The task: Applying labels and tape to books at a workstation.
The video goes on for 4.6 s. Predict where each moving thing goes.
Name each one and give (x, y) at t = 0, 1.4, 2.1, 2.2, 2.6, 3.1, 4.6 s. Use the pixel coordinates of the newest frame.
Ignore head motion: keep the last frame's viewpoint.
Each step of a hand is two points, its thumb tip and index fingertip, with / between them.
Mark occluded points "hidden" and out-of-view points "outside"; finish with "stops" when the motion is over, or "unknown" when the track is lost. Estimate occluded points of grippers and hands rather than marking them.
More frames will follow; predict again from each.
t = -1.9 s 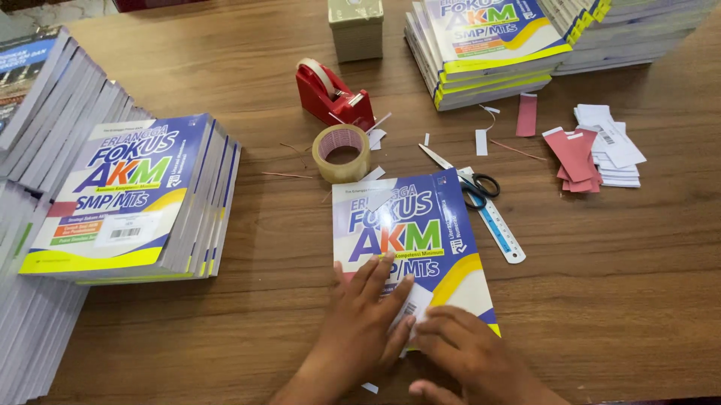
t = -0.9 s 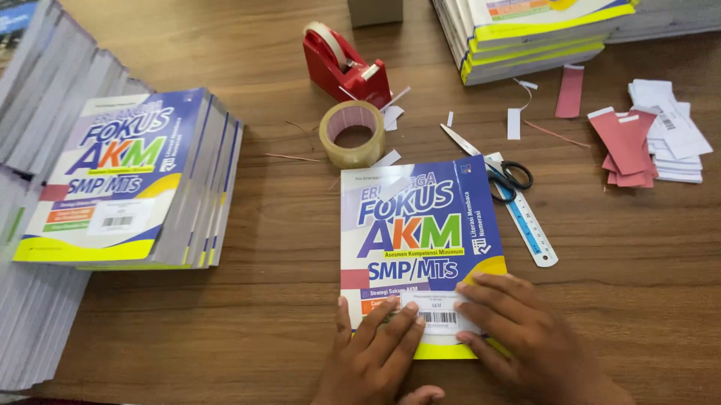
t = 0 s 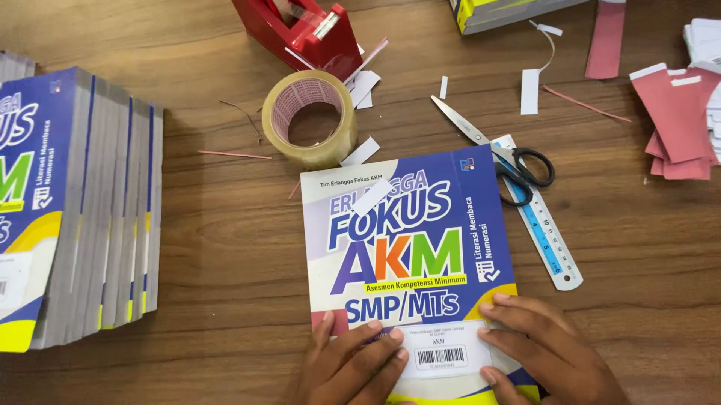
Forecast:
roll of clear packing tape: (310, 119) (310, 119) (310, 119) (308, 110) (339, 85) (501, 106) (573, 199)
white paper strip: (373, 196) (373, 196) (373, 196) (373, 196) (373, 196) (371, 118) (369, 129)
left hand: (396, 371)/(403, 357) (367, 389)/(339, 339) (254, 165)/(231, 117) (246, 166)/(233, 113) (262, 184)/(254, 171) (375, 172)/(369, 130) (587, 216)/(590, 213)
right hand: (485, 379)/(484, 343) (502, 381)/(523, 326) (328, 210)/(297, 149) (320, 170)/(287, 131) (342, 139)/(335, 125) (506, 167)/(520, 128) (570, 272)/(591, 236)

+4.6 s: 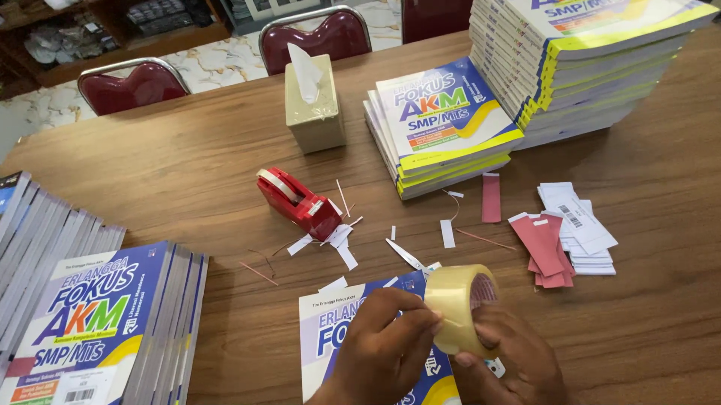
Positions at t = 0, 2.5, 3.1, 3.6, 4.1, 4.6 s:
roll of clear packing tape: (462, 309) hidden hidden outside outside outside

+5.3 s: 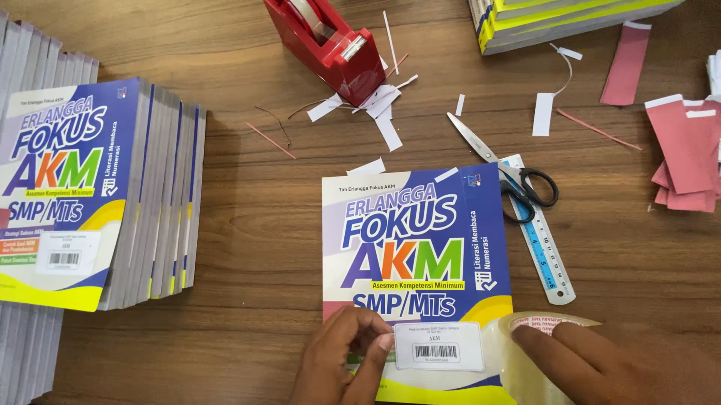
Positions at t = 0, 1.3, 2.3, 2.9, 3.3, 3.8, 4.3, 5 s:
Fokus AKM workbook: (417, 283) (417, 283) (417, 283) (417, 283) (417, 283) (417, 283) (417, 283) (404, 271)
white barcode label: (437, 345) (437, 345) (437, 345) (437, 345) (437, 345) (437, 345) (437, 345) (461, 350)
roll of clear packing tape: (549, 360) (539, 357) (533, 351) (574, 367) (574, 367) (574, 367) (574, 367) (555, 310)
left hand: (386, 343)/(386, 343) (395, 338)/(366, 274) (399, 354)/(399, 330) (404, 363)/(404, 333) (389, 369)/(389, 342) (400, 368)/(398, 340) outside/(444, 369) (471, 404)/(482, 323)
right hand: (566, 396)/(523, 337) (496, 391)/(522, 344) (491, 394)/(503, 313) (501, 391)/(501, 368) outside/(374, 281) (358, 385)/(384, 296) unknown

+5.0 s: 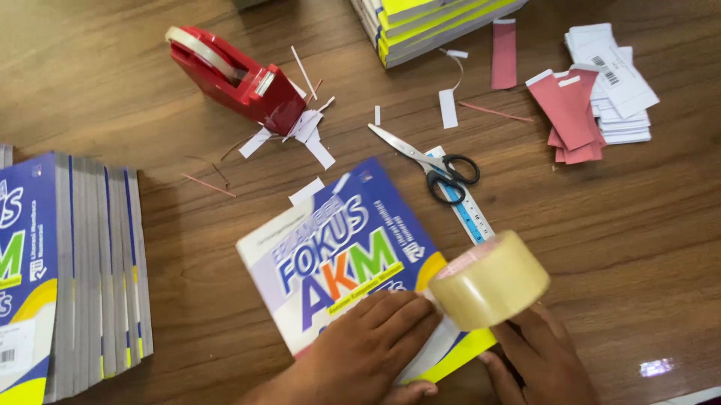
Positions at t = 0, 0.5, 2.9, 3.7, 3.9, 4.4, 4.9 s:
Fokus AKM workbook: (360, 281) (349, 295) (348, 288) stops
white barcode label: (428, 343) (402, 328) stops
roll of clear packing tape: (490, 281) (468, 269) (459, 260) stops
black-handled scissors: (431, 164) (431, 164) (480, 342) (473, 337) stops
left hand: (436, 389)/(435, 310) (424, 363)/(401, 296) (403, 292)/(409, 221) (413, 267)/(419, 264) (411, 268)/(418, 265) stops
right hand: (485, 362)/(485, 320) (486, 206)/(487, 182) (592, 383)/(592, 383) (513, 376)/(510, 380) (512, 370)/(506, 376) (509, 375)/(515, 374) (512, 374)/(514, 373)

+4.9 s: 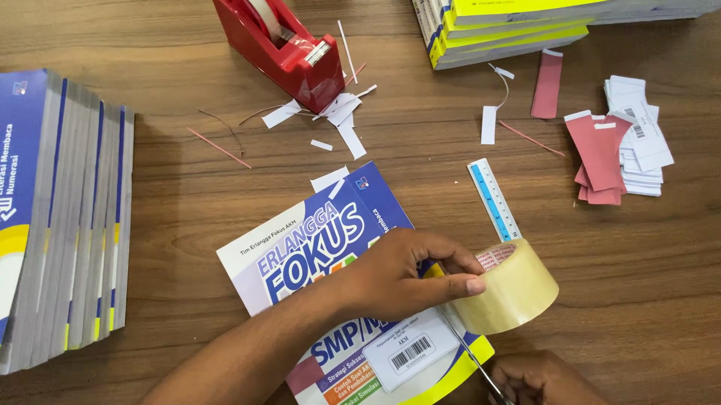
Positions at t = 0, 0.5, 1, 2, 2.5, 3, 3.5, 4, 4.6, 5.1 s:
Fokus AKM workbook: (349, 292) (349, 292) (349, 292) (349, 292) (349, 292) (349, 292) (368, 289) (381, 300) (369, 314) (364, 265)
roll of clear packing tape: (504, 287) (503, 286) (504, 286) (495, 226) (379, 296) (359, 374) (405, 350) (438, 354) (318, 323) (319, 315)
black-handled scissors: (474, 361) (473, 360) (477, 363) (506, 362) (528, 288) (483, 242) (508, 225) (514, 230) (469, 276) (491, 225)
left hand: (472, 290)/(475, 283) (475, 289)/(476, 283) (475, 288)/(478, 280) (462, 252)/(464, 243) (389, 355)/(380, 340) outside/(373, 329) (461, 385)/(434, 301) outside/(470, 299) (381, 367)/(336, 260) (372, 376)/(351, 269)
right hand: outside outside outside outside/(520, 400) (533, 356)/(555, 301) (474, 293)/(472, 248) (494, 269)/(471, 240) (500, 274)/(478, 243) (464, 317)/(453, 274) (498, 260)/(526, 232)

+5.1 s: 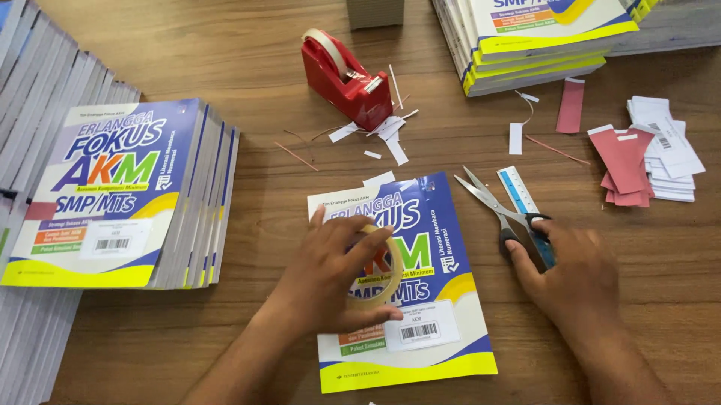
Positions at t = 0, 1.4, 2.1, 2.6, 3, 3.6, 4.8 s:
roll of clear packing tape: (363, 268) (449, 241) (445, 260) (459, 252) (469, 235) (476, 228) (455, 255)
left hand: (402, 319)/(388, 234) (378, 266)/(355, 207) (420, 273)/(415, 276) (435, 297)/(432, 307) (387, 262)/(383, 264) (314, 149)/(311, 151) (432, 234)/(423, 232)
right hand: (515, 246)/(539, 223) (459, 293)/(456, 261) (456, 317)/(446, 283) (458, 311)/(454, 278) (483, 282)/(478, 250) (478, 276)/(472, 246) (455, 312)/(457, 278)

